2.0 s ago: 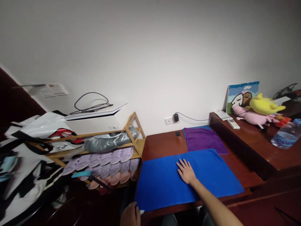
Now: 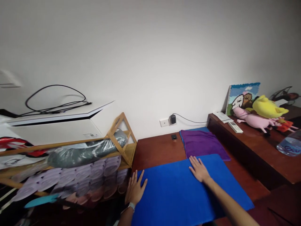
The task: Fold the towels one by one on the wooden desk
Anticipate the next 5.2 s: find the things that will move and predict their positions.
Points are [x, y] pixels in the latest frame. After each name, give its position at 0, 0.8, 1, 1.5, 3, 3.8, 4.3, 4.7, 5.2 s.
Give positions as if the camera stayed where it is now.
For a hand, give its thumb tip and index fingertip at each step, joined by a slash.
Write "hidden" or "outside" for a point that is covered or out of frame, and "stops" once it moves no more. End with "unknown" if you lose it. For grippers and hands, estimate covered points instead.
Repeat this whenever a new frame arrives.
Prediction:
left hand: [145, 180]/[142, 171] [146, 180]/[142, 170] [146, 180]/[142, 171] [146, 179]/[142, 170] [145, 179]/[142, 170] [145, 179]/[142, 170] [144, 177]/[141, 170] [146, 197]/[147, 187] [147, 207]/[146, 193]
right hand: [190, 167]/[189, 158] [204, 159]/[206, 151] [167, 175]/[166, 164] [212, 163]/[213, 155] [214, 163]/[215, 156] [206, 176]/[206, 166] [227, 173]/[226, 165] [226, 173]/[227, 164] [182, 197]/[180, 182]

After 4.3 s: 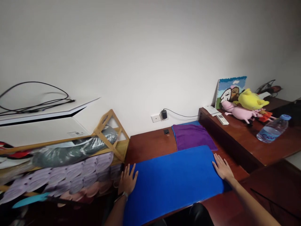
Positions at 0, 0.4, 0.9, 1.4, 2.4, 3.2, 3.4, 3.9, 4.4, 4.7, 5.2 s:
blue towel: [175, 182] [175, 182] [175, 182] [175, 182] [175, 182] [175, 182] [175, 182] [175, 181] [160, 190] [153, 195] [150, 196]
left hand: [136, 172]/[134, 165] [138, 189]/[138, 180] [139, 198]/[138, 186] [138, 198]/[138, 186] [137, 199]/[137, 186] [202, 194]/[203, 188] [231, 193]/[227, 183] [224, 183]/[226, 181] [190, 199]/[190, 198] [131, 225]/[135, 224] outside
right hand: [213, 162]/[213, 155] [213, 162]/[214, 154] [171, 186]/[170, 173] [217, 171]/[216, 161] [202, 153]/[201, 147] [209, 151]/[206, 146] [210, 151]/[206, 146] [209, 150]/[206, 147] [171, 141]/[171, 141] [138, 157]/[137, 158] [126, 176]/[123, 178]

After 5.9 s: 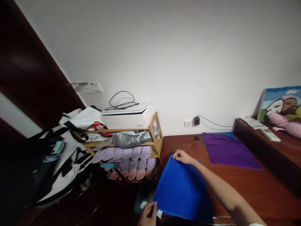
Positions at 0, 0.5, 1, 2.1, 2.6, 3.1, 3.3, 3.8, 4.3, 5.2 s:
blue towel: [182, 190] [192, 181] [220, 209] outside [210, 184] [200, 180] [194, 182] [197, 185] [203, 192] [201, 188]
left hand: [156, 203]/[155, 203] [162, 177]/[156, 176] [177, 178]/[169, 179] unknown
right hand: [174, 158]/[173, 159] [229, 165]/[223, 161] [264, 178]/[253, 175] outside [221, 146]/[217, 143] [212, 190]/[211, 178] [210, 188]/[205, 175] [213, 190]/[214, 180] [216, 183]/[219, 174] [210, 171]/[211, 163]

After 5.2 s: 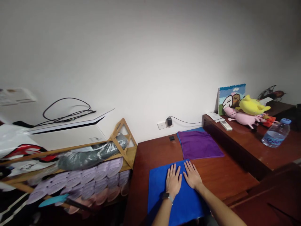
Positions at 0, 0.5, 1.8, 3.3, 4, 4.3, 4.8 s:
left hand: [179, 175]/[179, 167] [155, 179]/[153, 171] [158, 178]/[154, 170] [155, 190]/[152, 180] [170, 195]/[167, 183] [157, 200]/[153, 188] [151, 190]/[148, 179]
right hand: [184, 172]/[185, 163] [184, 173]/[186, 164] [186, 169]/[186, 161] [191, 184]/[191, 173] [192, 187]/[192, 176] [189, 187]/[189, 176] [180, 177]/[180, 168]

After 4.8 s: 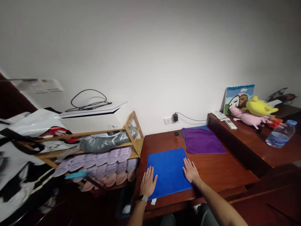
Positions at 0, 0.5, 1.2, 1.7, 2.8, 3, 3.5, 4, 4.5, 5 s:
left hand: [156, 175]/[153, 166] [185, 178]/[183, 168] [157, 184]/[154, 174] [170, 180]/[169, 170] [156, 181]/[152, 172] [156, 181]/[152, 172] [162, 177]/[161, 168] [163, 171]/[160, 164] [157, 174]/[154, 166] [158, 178]/[156, 169]
right hand: [183, 167]/[183, 159] [186, 177]/[186, 168] [187, 177]/[186, 167] [187, 177]/[186, 168] [186, 171]/[186, 163] [185, 172]/[185, 163] [185, 171]/[185, 163] [185, 171]/[185, 163] [185, 172]/[185, 163] [187, 175]/[187, 166]

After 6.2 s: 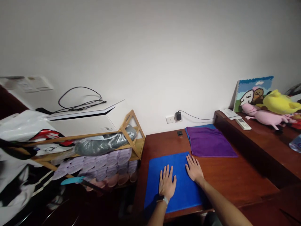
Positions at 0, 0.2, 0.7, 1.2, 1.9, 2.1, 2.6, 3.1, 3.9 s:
left hand: [173, 175]/[172, 165] [173, 175]/[172, 165] [184, 165]/[183, 157] [160, 167]/[156, 160] [161, 167]/[157, 160] [161, 167]/[157, 160] [172, 163]/[172, 155] [157, 165]/[154, 158] [155, 184]/[158, 179]
right hand: [186, 164]/[186, 155] [186, 164]/[187, 155] [186, 164]/[186, 155] [186, 164]/[187, 155] [186, 159]/[187, 152] [186, 159]/[186, 152] [186, 159]/[186, 151] [186, 159]/[186, 151] [200, 208]/[194, 192]

